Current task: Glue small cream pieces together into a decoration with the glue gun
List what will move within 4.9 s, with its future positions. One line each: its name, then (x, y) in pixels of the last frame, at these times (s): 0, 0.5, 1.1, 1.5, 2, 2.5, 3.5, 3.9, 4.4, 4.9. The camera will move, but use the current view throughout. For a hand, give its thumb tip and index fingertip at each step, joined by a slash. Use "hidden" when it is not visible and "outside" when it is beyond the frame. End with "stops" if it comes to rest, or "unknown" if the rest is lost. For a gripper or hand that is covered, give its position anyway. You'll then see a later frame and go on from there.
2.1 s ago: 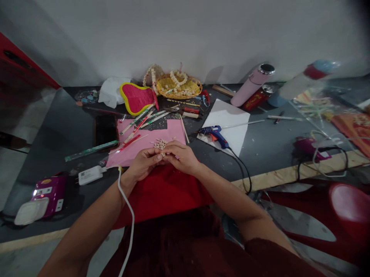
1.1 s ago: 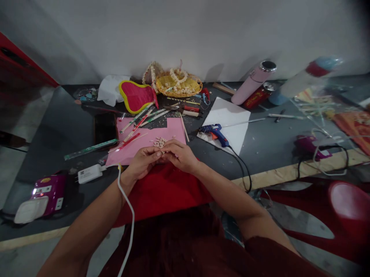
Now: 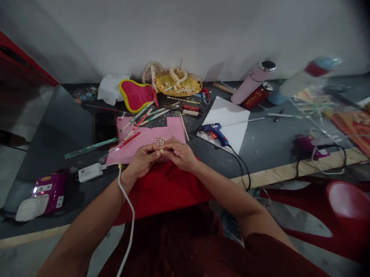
left hand: (162, 153)/(163, 151) (161, 153)/(166, 150) (162, 153)/(165, 149) (162, 154)/(165, 149) (162, 153)/(166, 150) (161, 154)/(164, 153) (161, 153)/(164, 151) (159, 149)/(161, 149) (156, 151)/(160, 149) (154, 150)/(158, 148)
right hand: (163, 153)/(159, 150) (164, 155)/(159, 149) (163, 153)/(159, 148) (164, 153)/(160, 150) (164, 155)/(160, 150) (163, 154)/(158, 153) (163, 153)/(156, 149) (170, 141)/(164, 134) (182, 82)/(180, 76) (175, 104)/(171, 101)

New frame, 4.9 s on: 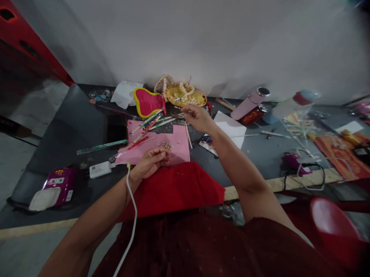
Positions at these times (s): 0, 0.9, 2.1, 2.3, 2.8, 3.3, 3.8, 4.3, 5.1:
small cream decoration piece: (165, 153) (153, 169) (159, 142) (158, 143) (170, 150) (167, 149) (164, 149) (163, 151) (165, 155)
left hand: (165, 154)/(168, 153) (151, 166)/(155, 165) (161, 142)/(160, 141) (160, 142)/(160, 146) (170, 153)/(170, 149) (167, 152)/(167, 151) (165, 152)/(164, 152) (164, 153)/(163, 154) (166, 157)/(166, 159)
right hand: (186, 115)/(182, 111) (185, 163)/(178, 161) (179, 148)/(177, 147) (176, 154)/(172, 153) (176, 149)/(172, 149) (180, 147)/(178, 152) (175, 151)/(171, 147) (182, 146)/(180, 149) (170, 156)/(166, 155)

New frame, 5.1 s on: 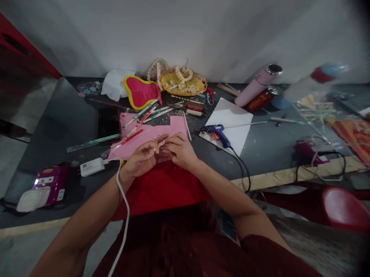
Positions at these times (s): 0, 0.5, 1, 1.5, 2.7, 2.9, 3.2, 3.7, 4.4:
blue hot glue gun: (217, 131) (217, 131) (217, 131) (217, 131) (217, 131) (217, 131) (218, 130) (222, 123) (187, 136)
small cream decoration piece: (156, 149) (152, 143) (163, 150) (163, 146) (162, 149) (163, 149) (161, 145) (160, 145) (158, 142)
left hand: (157, 152)/(158, 153) (153, 146)/(152, 146) (163, 151)/(161, 150) (164, 148)/(166, 146) (163, 151)/(165, 148) (163, 151)/(165, 148) (159, 146)/(162, 144) (157, 146)/(161, 144) (157, 144)/(159, 141)
right hand: (165, 149)/(161, 149) (182, 134)/(187, 144) (165, 149)/(161, 148) (168, 147)/(164, 146) (166, 150)/(161, 149) (170, 148)/(164, 146) (219, 133)/(220, 129) (224, 128)/(225, 131) (189, 144)/(188, 141)

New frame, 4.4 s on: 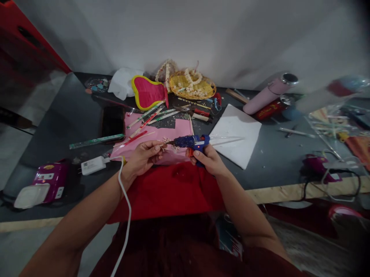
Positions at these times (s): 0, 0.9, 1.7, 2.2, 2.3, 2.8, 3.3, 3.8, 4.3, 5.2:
blue hot glue gun: (194, 143) (193, 145) (192, 146) (191, 146) (193, 146) (231, 133) (229, 136) (231, 139) stops
small cream decoration piece: (162, 146) (163, 147) (163, 147) (162, 146) (162, 146) (163, 147) (163, 148) (164, 148) (169, 151) (169, 152)
left hand: (162, 148)/(164, 145) (163, 149)/(165, 145) (162, 149)/(164, 145) (162, 148)/(164, 144) (162, 148)/(163, 144) (161, 149)/(163, 146) (161, 150)/(163, 147) (163, 151)/(165, 147) (167, 154)/(169, 150) (167, 155)/(169, 151)

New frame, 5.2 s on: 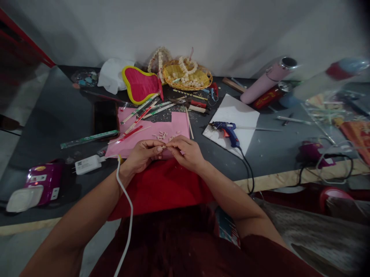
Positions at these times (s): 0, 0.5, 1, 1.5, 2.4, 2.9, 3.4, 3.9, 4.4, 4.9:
right hand: (171, 148)/(165, 147) (176, 141)/(170, 139) (171, 143)/(171, 142) (167, 149)/(164, 147) (168, 149)/(165, 148) (167, 152)/(162, 146) (167, 151)/(162, 148) (166, 151)/(161, 147) stops

